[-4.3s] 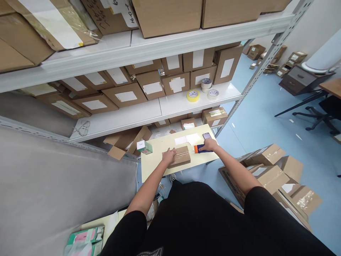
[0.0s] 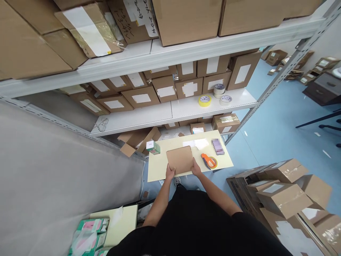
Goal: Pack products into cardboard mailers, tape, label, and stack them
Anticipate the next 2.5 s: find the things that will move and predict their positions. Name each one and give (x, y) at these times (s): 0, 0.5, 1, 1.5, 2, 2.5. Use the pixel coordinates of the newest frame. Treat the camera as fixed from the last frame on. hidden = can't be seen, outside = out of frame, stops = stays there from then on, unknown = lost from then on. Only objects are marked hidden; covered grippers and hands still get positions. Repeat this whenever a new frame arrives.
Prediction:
small brown cardboard box: hidden (181, 160) (182, 161) (179, 172) (156, 207) outside

